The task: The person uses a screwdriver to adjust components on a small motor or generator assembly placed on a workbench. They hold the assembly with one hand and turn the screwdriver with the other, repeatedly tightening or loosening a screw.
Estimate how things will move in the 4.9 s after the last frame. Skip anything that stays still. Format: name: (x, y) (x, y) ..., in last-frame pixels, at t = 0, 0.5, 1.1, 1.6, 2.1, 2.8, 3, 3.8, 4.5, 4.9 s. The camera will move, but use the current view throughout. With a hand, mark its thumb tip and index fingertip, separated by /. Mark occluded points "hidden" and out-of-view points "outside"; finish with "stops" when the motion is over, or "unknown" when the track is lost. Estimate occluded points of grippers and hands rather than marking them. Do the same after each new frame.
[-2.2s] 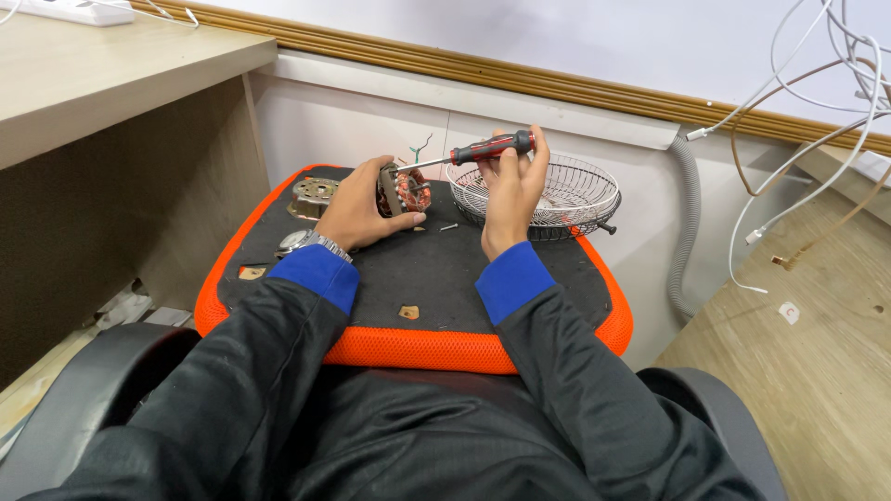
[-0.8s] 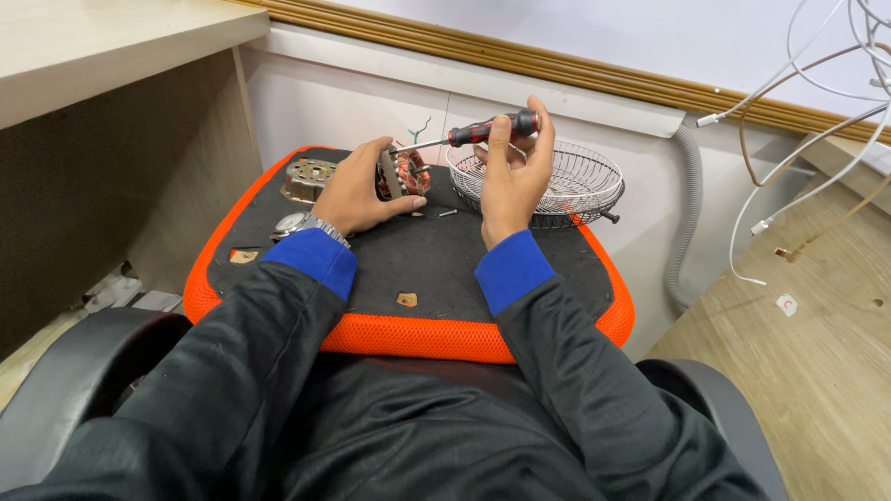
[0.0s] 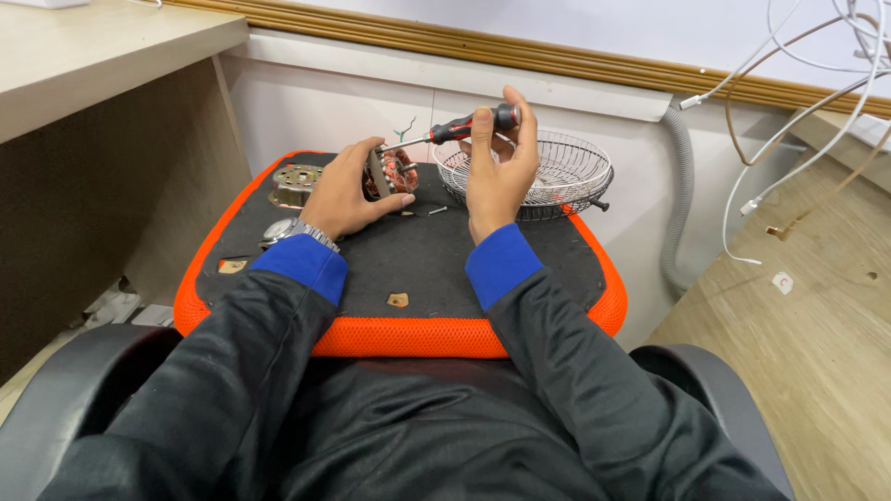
right hand: (482, 113)/(503, 90) (501, 117)/(495, 109) (492, 114)/(496, 104) (495, 113)/(518, 84) (495, 116)/(519, 89) (487, 112)/(523, 79) (478, 118)/(512, 88) (481, 117)/(513, 88) (498, 122)/(513, 104) (500, 124)/(513, 104)

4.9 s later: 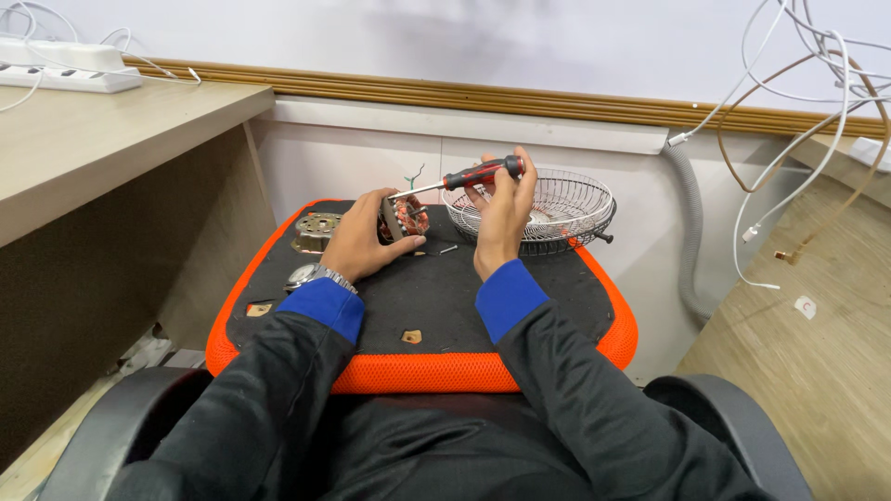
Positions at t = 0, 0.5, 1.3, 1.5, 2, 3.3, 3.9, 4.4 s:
right hand: (504, 167)/(516, 147) (484, 163)/(500, 146) (492, 167)/(501, 156) (494, 158)/(494, 150) (479, 158)/(501, 136) (488, 168)/(501, 157) (488, 160)/(501, 144) (495, 165)/(505, 147)

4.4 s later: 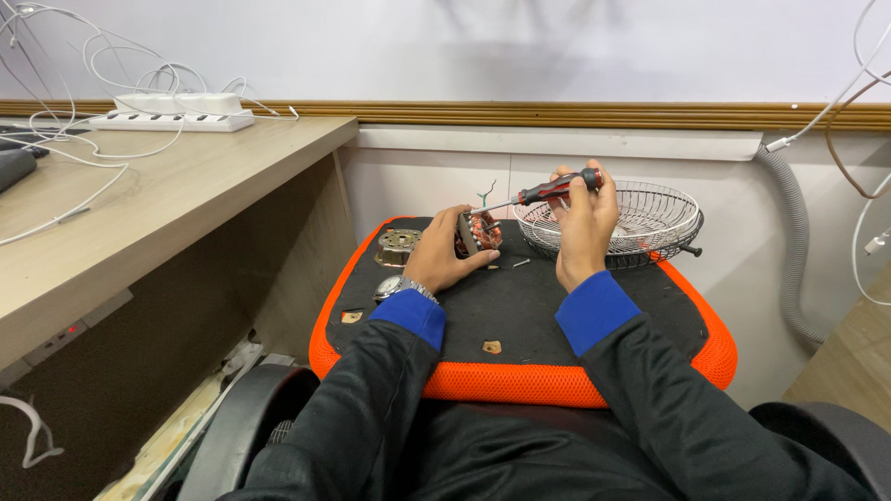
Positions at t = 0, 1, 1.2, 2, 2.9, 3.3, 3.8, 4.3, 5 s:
red and black screwdriver: (535, 195) (537, 197) (538, 195) (536, 195) (535, 195) (537, 203) (568, 214) (562, 205) (557, 202)
right hand: (579, 177)/(588, 159) (574, 180)/(591, 165) (583, 182)/(592, 161) (580, 177)/(590, 161) (576, 181)/(589, 160) (570, 188)/(583, 178) (591, 184)/(622, 171) (583, 182)/(618, 170) (577, 180)/(600, 166)

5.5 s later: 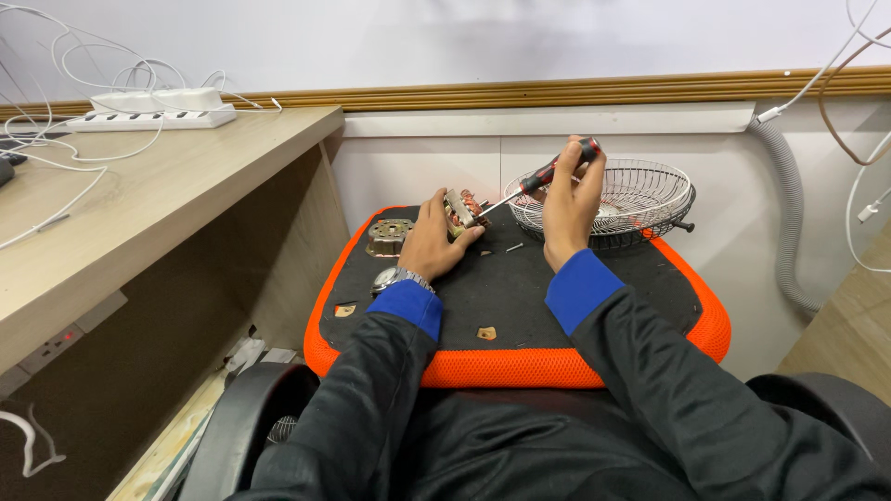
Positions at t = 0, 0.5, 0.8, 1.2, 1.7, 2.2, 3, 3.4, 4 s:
right hand: (572, 149)/(570, 140) (551, 148)/(584, 118) (541, 148)/(575, 116) (543, 149)/(576, 118) (556, 153)/(581, 116) (560, 153)/(583, 123) (554, 150)/(579, 122) (547, 150)/(576, 119) (564, 153)/(576, 124)

